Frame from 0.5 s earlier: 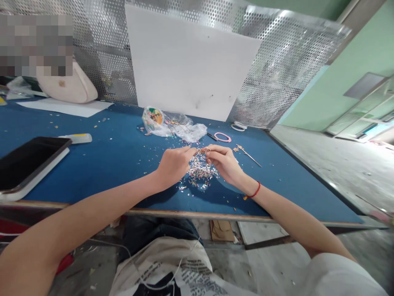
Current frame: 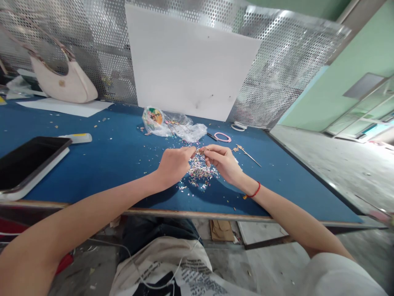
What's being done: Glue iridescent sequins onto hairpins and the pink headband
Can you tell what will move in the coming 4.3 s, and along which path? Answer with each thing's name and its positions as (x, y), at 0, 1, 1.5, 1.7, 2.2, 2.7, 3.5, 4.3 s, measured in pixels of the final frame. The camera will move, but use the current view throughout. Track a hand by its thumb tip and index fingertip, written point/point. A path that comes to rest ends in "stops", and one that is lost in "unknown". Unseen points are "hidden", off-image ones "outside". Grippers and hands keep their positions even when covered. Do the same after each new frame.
right hand: (204, 153)/(202, 153) (204, 154)/(202, 155) (206, 156)/(203, 157) (204, 154)/(204, 159) (205, 155)/(204, 160) (205, 155)/(202, 157) (205, 155)/(203, 159) (209, 159)/(208, 165)

